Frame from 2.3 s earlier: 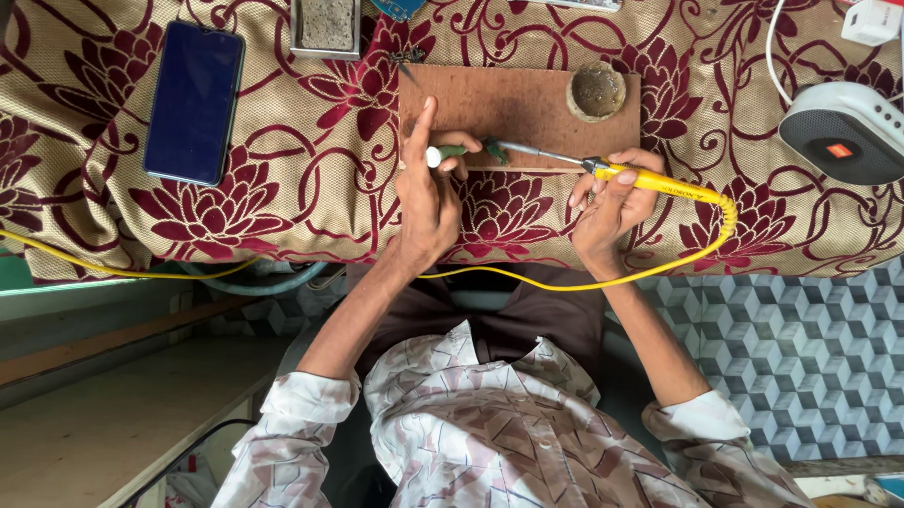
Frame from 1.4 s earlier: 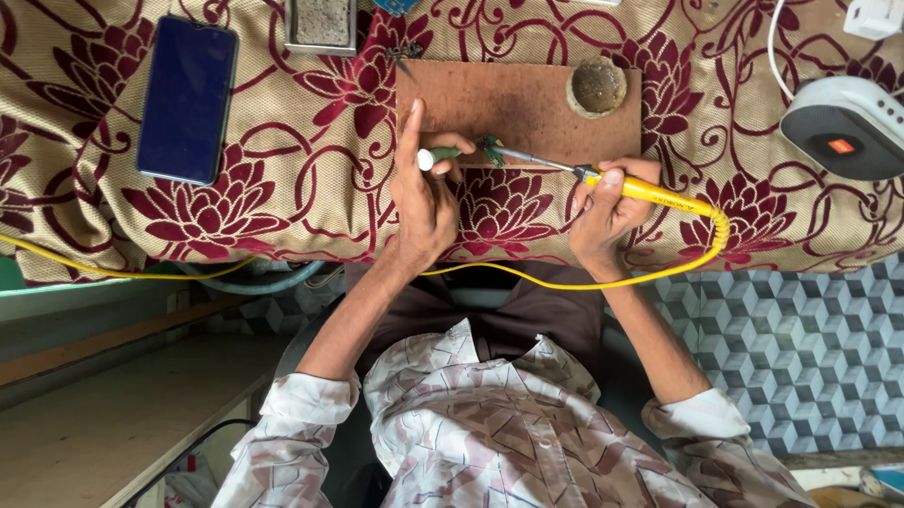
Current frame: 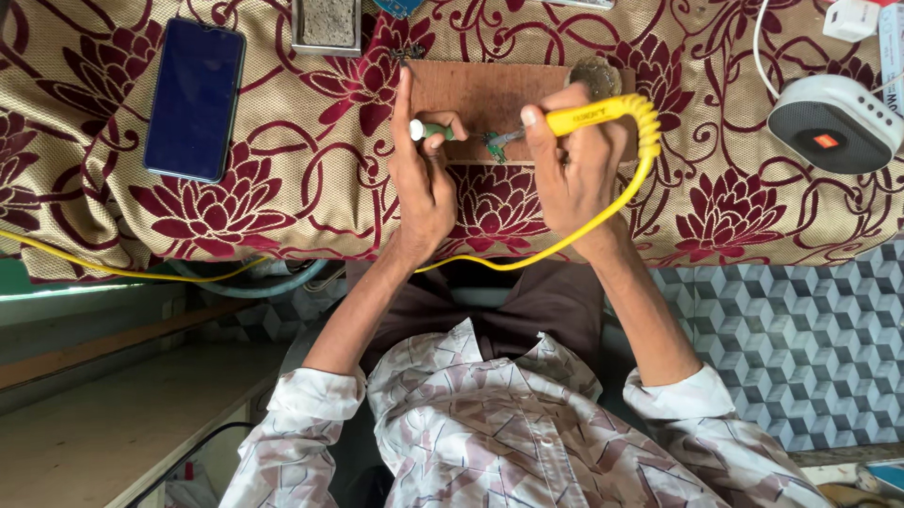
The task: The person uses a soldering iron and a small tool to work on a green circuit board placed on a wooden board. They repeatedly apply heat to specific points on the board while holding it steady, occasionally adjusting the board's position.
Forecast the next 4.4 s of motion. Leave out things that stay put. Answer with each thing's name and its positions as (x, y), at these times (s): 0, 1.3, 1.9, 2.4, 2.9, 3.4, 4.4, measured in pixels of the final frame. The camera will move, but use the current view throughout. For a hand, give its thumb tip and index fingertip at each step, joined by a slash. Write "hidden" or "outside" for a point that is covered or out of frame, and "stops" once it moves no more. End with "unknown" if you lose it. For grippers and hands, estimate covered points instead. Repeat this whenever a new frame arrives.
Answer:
yellow soldering iron: (554, 124) (656, 159) (694, 145) (702, 149) (699, 145) (684, 144) (663, 135)
green screwdriver with white cap: (434, 131) (449, 141) (459, 151) (460, 172) (458, 144) (459, 169) (445, 155)
left hand: (429, 136)/(401, 73) (442, 147)/(426, 90) (454, 149)/(456, 126) (455, 177)/(455, 161) (446, 155)/(448, 149) (457, 169)/(461, 156) (439, 160)/(444, 147)
right hand: (528, 111)/(535, 125) (696, 164)/(665, 151) (712, 162)/(706, 140) (719, 165)/(710, 141) (714, 159)/(708, 139) (701, 164)/(696, 137) (673, 145)/(670, 123)

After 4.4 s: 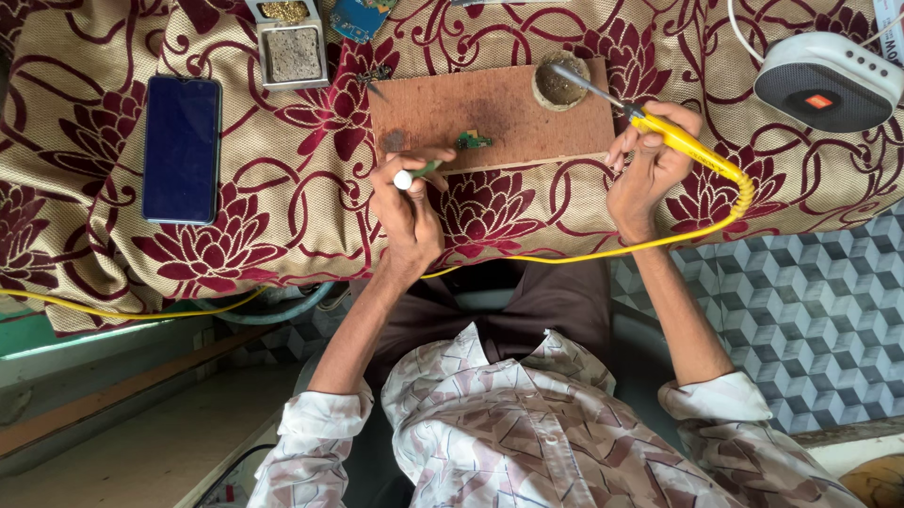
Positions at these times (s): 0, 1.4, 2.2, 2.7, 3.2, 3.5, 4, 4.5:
yellow soldering iron: (644, 121) (588, 155) (578, 159) (578, 156) (581, 156) (580, 156) (577, 160) (583, 154)
right hand: (655, 130)/(651, 108) (604, 159)/(593, 144) (599, 154)/(585, 148) (601, 147)/(588, 144) (606, 151)/(590, 146) (602, 151)/(588, 148) (598, 155)/(586, 150) (609, 147)/(597, 146)

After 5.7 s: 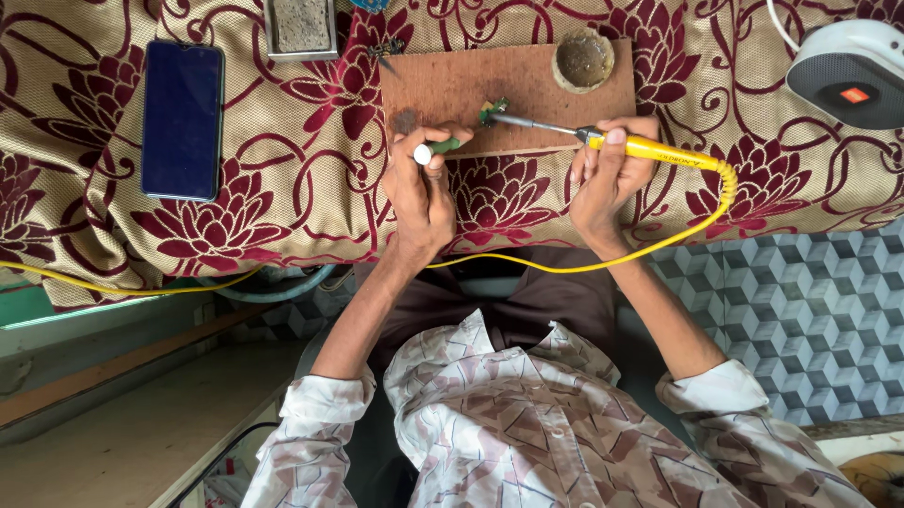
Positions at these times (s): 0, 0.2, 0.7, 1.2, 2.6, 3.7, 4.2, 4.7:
yellow soldering iron: (596, 138) (605, 142) (596, 144) (594, 144) (582, 151) (580, 146) (575, 156) (564, 165)
left hand: (438, 152)/(441, 135) (434, 150)/(438, 133) (428, 147)/(430, 130) (428, 143)/(430, 125) (425, 148)/(429, 132) (421, 140)/(431, 124) (428, 139)/(439, 130) (428, 140)/(439, 132)
right hand: (619, 132)/(605, 132) (630, 137)/(615, 134) (619, 137)/(605, 137) (621, 135)/(605, 140) (601, 146)/(589, 143) (598, 138)/(589, 139) (588, 146)/(588, 154) (567, 165)/(583, 156)

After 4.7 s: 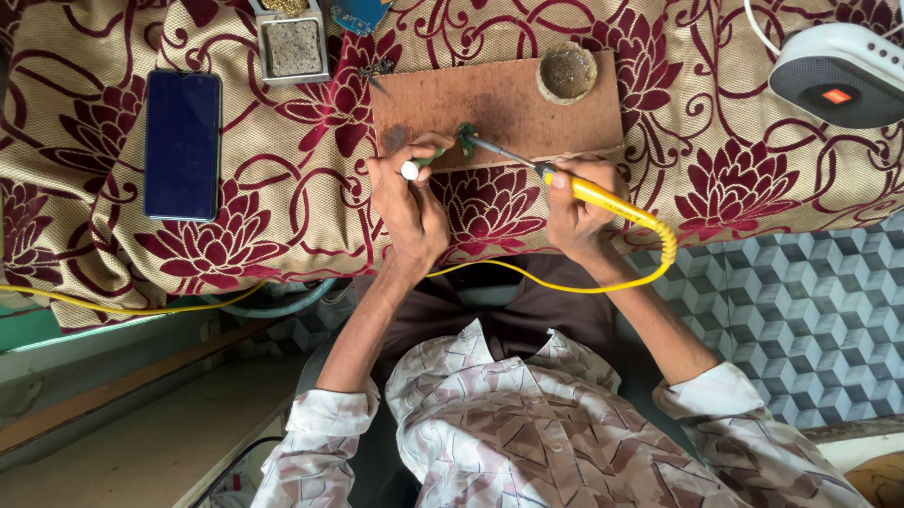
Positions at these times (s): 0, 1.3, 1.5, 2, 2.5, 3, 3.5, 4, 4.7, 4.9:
yellow soldering iron: (555, 176) (586, 160) (582, 169) (595, 169) (609, 156) (611, 156) (614, 151) (595, 161) (594, 159) (598, 167)
green screwdriver with white cap: (427, 159) (418, 149) (434, 142) (421, 138) (412, 112) (377, 100) (377, 100) (377, 100) (377, 121) (384, 134)
small green circuit board: (466, 138) (466, 138) (474, 144) (474, 120) (483, 123) (486, 121) (489, 124) stops
left hand: (417, 158)/(427, 150) (402, 157)/(413, 142) (412, 148)/(425, 138) (410, 151)/(423, 138) (414, 145)/(409, 124) (496, 175)/(468, 123) (467, 143)/(463, 135) (433, 137)/(422, 99) (386, 145)/(344, 127) (392, 153)/(353, 135)
right hand: (557, 176)/(574, 167) (604, 164)/(597, 151) (599, 166)/(594, 157) (621, 173)/(610, 158) (618, 164)/(622, 149) (622, 163)/(623, 147) (626, 158)/(624, 141) (599, 172)/(606, 150) (601, 172)/(601, 154) (601, 172)/(607, 158)

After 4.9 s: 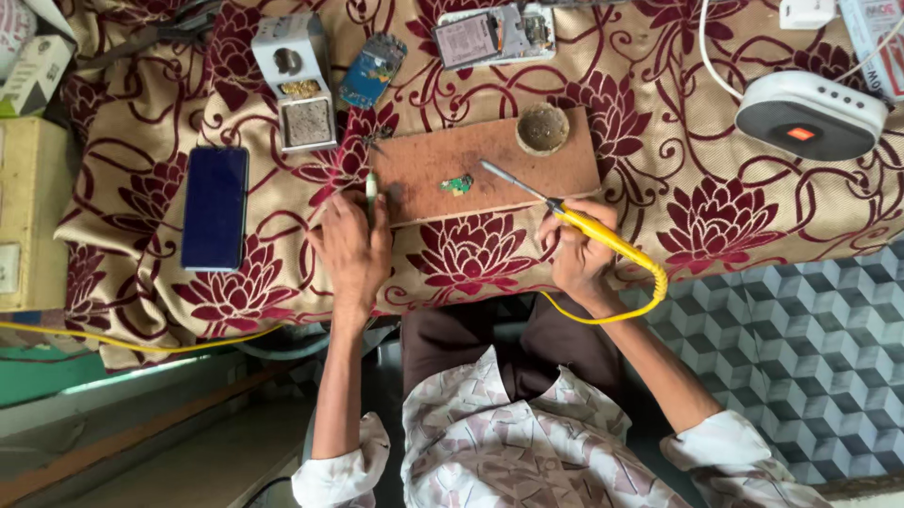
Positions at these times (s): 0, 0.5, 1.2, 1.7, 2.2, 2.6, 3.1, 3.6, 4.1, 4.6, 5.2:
yellow soldering iron: (564, 213) (574, 209) (602, 185) (624, 176) (626, 155) (607, 168) (602, 181) (553, 210) stops
green screwdriver with white cap: (371, 189) (392, 203) (399, 179) (396, 183) (407, 177) (409, 182) (409, 182) (416, 181) (419, 191) (412, 170) (399, 177)
left hand: (377, 206)/(343, 191) (398, 208)/(381, 200) (373, 183)/(394, 172) (370, 179)/(393, 176) (382, 176)/(402, 175) (387, 181)/(409, 180) (383, 180)/(405, 176) (393, 182)/(413, 176) (397, 192)/(419, 188) (394, 176)/(410, 163) (380, 180)/(396, 169)
right hand: (566, 218)/(571, 205) (573, 219)/(579, 201) (602, 192)/(615, 174) (632, 190)/(636, 165) (633, 159)/(633, 146) (617, 170)/(615, 155) (600, 189)/(618, 174) (552, 217)/(562, 205) (559, 213)/(568, 199) (556, 212)/(566, 197) (550, 218)/(560, 202)

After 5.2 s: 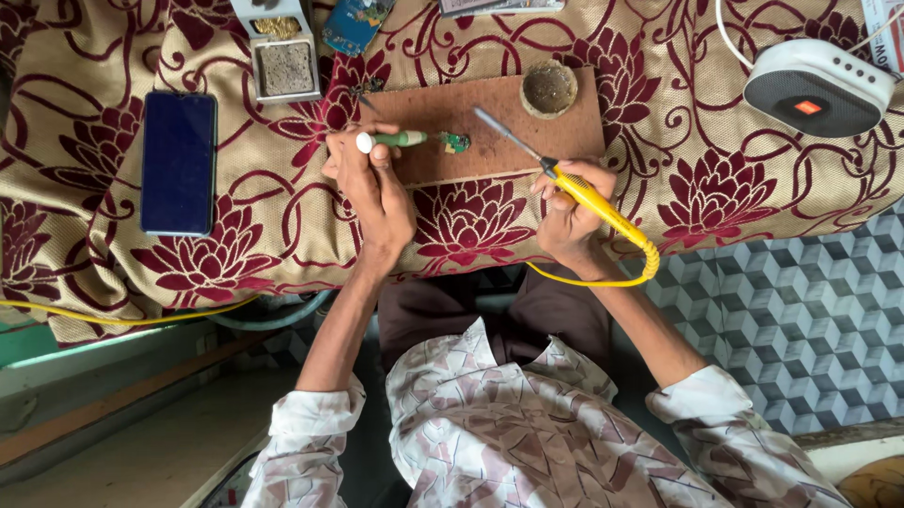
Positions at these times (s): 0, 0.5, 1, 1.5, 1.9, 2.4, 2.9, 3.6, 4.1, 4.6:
left hand: (378, 142)/(393, 130) (371, 138)/(388, 128) (380, 142)/(395, 132) (373, 141)/(391, 129) (396, 148)/(408, 141) stops
right hand: (556, 187)/(568, 170) (559, 184)/(570, 168) (578, 181)/(575, 166) (580, 182)/(577, 161) (576, 170)/(571, 161) (569, 168)/(565, 160) (573, 168)/(567, 159) stops

